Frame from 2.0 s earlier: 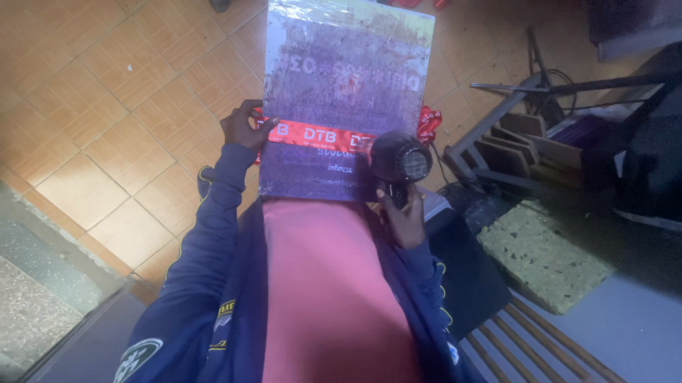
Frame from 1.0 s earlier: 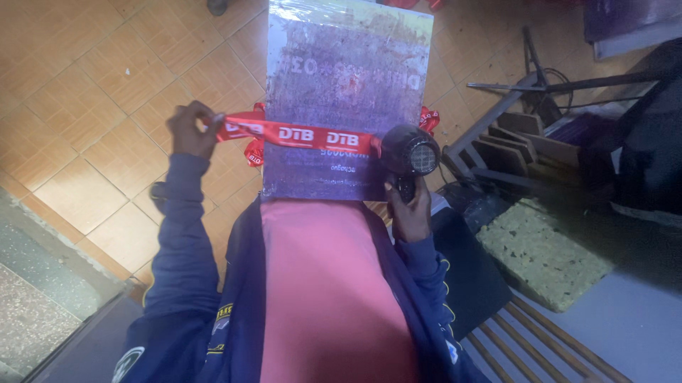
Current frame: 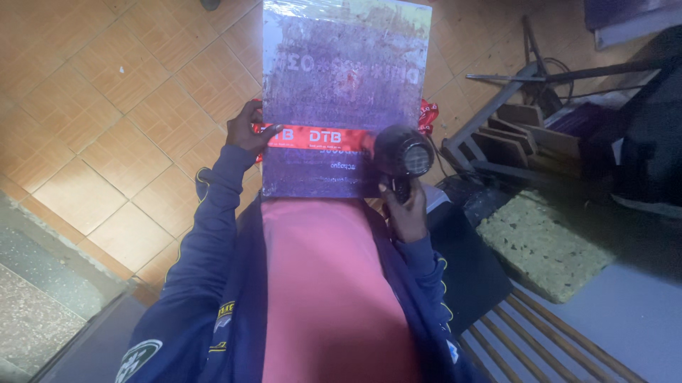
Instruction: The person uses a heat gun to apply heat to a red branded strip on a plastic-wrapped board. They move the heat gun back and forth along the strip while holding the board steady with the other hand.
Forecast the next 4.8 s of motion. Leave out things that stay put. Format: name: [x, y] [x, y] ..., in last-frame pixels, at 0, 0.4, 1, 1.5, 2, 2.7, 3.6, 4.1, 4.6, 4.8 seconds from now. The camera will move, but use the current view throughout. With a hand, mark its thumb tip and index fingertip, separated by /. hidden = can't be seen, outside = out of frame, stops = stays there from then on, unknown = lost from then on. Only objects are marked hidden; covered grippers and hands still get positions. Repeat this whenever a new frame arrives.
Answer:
black heat gun: [402, 155] [425, 158] [406, 152] [425, 152] [379, 155] [391, 164] [433, 147] [430, 152] [436, 157] [432, 146]
left hand: [281, 128]/[266, 107] [282, 128]/[267, 109] [285, 127]/[266, 105] [246, 129]/[245, 135] [267, 126]/[257, 111] [276, 129]/[264, 112] stops
right hand: [384, 185]/[393, 178] [403, 186]/[414, 176] [389, 182]/[398, 176] [403, 179]/[412, 175] [361, 189]/[369, 177] [370, 201]/[381, 187] [406, 172]/[413, 165] [405, 177]/[412, 171] [407, 183]/[411, 180] [410, 168]/[415, 165]

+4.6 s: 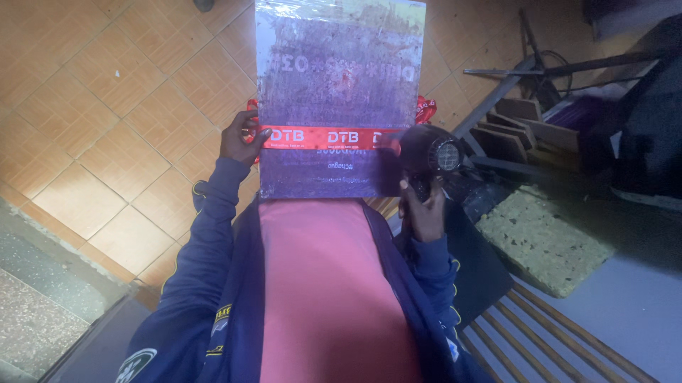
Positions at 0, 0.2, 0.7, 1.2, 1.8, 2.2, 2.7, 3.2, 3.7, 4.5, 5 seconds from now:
black heat gun: [430, 154] [427, 142] [430, 143] [438, 152] [427, 152] [391, 146] [391, 142] [414, 149] [415, 151] [395, 142] [413, 150]
red DTB-branded ribbon: [336, 138] [335, 137] [334, 138] [331, 138] [316, 136] [330, 137] stops
left hand: [270, 131]/[257, 113] [270, 130]/[257, 114] [267, 130]/[255, 113] [265, 130]/[250, 115] [168, 123]/[162, 136] [272, 129]/[254, 108] [271, 129]/[258, 112] stops
right hand: [403, 181]/[406, 178] [404, 166]/[410, 162] [406, 167]/[416, 161] [413, 178]/[421, 168] [402, 180]/[407, 173] [373, 180]/[380, 172] [374, 174]/[383, 169] [390, 179]/[398, 172] [394, 180]/[402, 174] [373, 173]/[386, 155] [391, 179]/[398, 174]

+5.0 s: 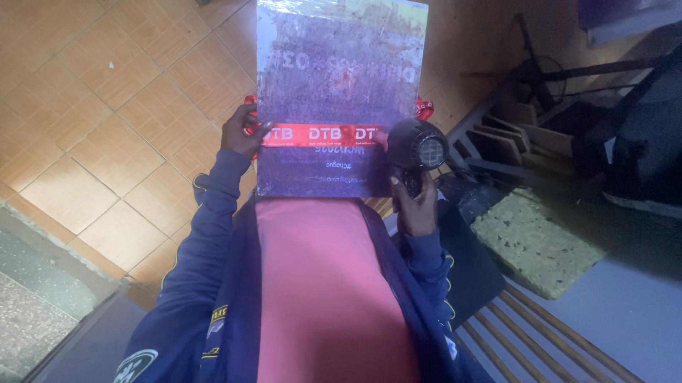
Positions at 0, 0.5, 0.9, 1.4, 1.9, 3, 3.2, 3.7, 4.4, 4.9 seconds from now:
black heat gun: [416, 149] [359, 150] [389, 144] [424, 145] [384, 147] [393, 152] [400, 152] [374, 150] [385, 139] [400, 150]
left hand: [269, 124]/[258, 109] [268, 123]/[258, 108] [254, 128]/[245, 135] [188, 115]/[183, 117] [278, 122]/[263, 101] [278, 121]/[263, 99] [277, 123]/[259, 104] [272, 122]/[261, 109] [274, 121]/[257, 108] [259, 123]/[249, 132]
right hand: [393, 177]/[399, 173] [345, 188]/[357, 172] [365, 174]/[378, 171] [400, 174]/[408, 167] [368, 177]/[378, 166] [373, 185]/[385, 169] [376, 186]/[384, 179] [357, 182]/[370, 169] [365, 176]/[375, 161] [381, 182]/[391, 169]

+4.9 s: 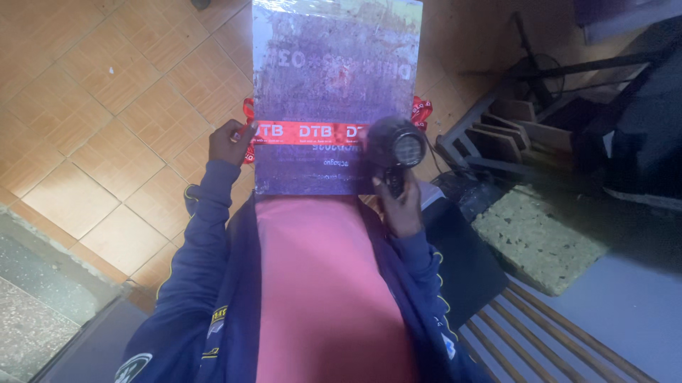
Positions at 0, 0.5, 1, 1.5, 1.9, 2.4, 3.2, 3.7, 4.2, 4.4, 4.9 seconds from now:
black heat gun: [395, 147] [414, 143] [384, 142] [406, 140] [386, 146] [383, 149] [379, 139] [373, 149] [397, 153] [377, 156] [415, 149]
red DTB-branded ribbon: [330, 133] [319, 134] [328, 134] [330, 135] [329, 134] [329, 136] [329, 135] [327, 135] [330, 135] [329, 135] [313, 138]
left hand: [255, 124]/[246, 134] [221, 125]/[215, 136] [266, 123]/[248, 102] [266, 122]/[252, 104] [265, 123]/[252, 104] [266, 123]/[251, 105] [265, 122]/[251, 105] [265, 123]/[253, 107] [265, 121]/[248, 115] [249, 122]/[244, 131] [183, 133]/[179, 135]
right hand: [377, 180]/[387, 167] [390, 173]/[400, 166] [366, 176]/[377, 159] [386, 169]/[396, 162] [369, 179]/[381, 167] [363, 184]/[372, 176] [361, 171]/[369, 165] [360, 181]/[368, 173] [377, 184]/[384, 176] [360, 191]/[371, 173] [392, 178]/[399, 169]

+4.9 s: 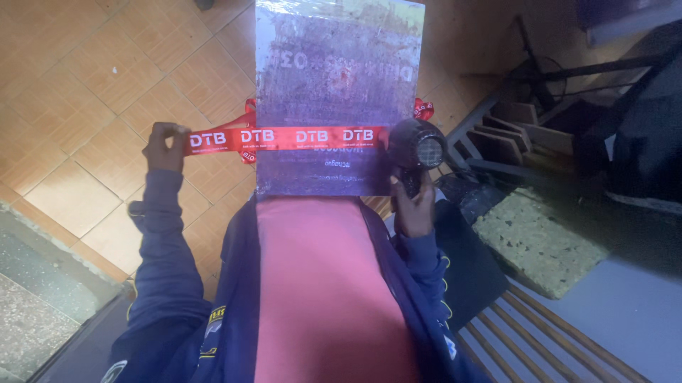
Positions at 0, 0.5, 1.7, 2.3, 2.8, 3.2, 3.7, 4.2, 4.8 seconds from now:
black heat gun: [416, 149] [383, 145] [373, 150] [381, 153] [402, 138] [387, 151] [417, 151] [346, 149] [287, 143]
red DTB-branded ribbon: [314, 137] [330, 137] [330, 138] [333, 138] [334, 137] [332, 136] [324, 140] [309, 140] [267, 144]
left hand: [184, 130]/[181, 132] [269, 126]/[257, 113] [269, 126]/[257, 112] [273, 127]/[258, 114] [273, 126]/[258, 113] [270, 126]/[256, 122] [234, 139]/[227, 134] [231, 133]/[228, 132] [211, 130]/[210, 133]
right hand: [392, 178]/[400, 169] [364, 177]/[375, 164] [357, 187]/[368, 170] [365, 186]/[377, 165] [381, 170]/[394, 158] [370, 185]/[379, 174] [393, 181]/[403, 172] [336, 186]/[343, 167] [277, 180]/[288, 158]

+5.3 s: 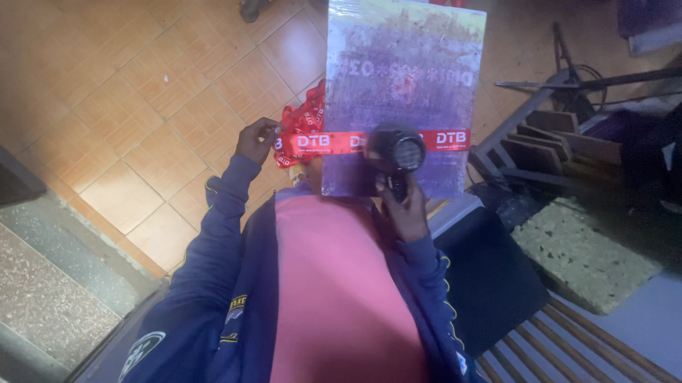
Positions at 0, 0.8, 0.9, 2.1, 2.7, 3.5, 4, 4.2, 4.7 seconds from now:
black heat gun: [395, 152] [432, 151] [434, 152] [454, 147] [454, 150] [457, 148] [460, 148] [450, 147] [444, 148]
red DTB-branded ribbon: [353, 143] [387, 141] [386, 142] [386, 141] [387, 140] [376, 139] [374, 135] [386, 135] [384, 137]
left hand: [280, 129]/[282, 126] [332, 134]/[317, 122] [330, 134]/[318, 125] [328, 137]/[314, 137] [331, 134]/[318, 139] [298, 129]/[292, 131] [269, 115]/[261, 110] [333, 127]/[313, 103] [334, 128]/[316, 110]
right hand: [378, 189]/[388, 172] [415, 188]/[424, 172] [419, 186]/[429, 170] [436, 176]/[447, 163] [435, 180]/[447, 170] [441, 176]/[450, 172] [438, 179]/[447, 174] [427, 179]/[438, 170] [425, 184]/[440, 167]

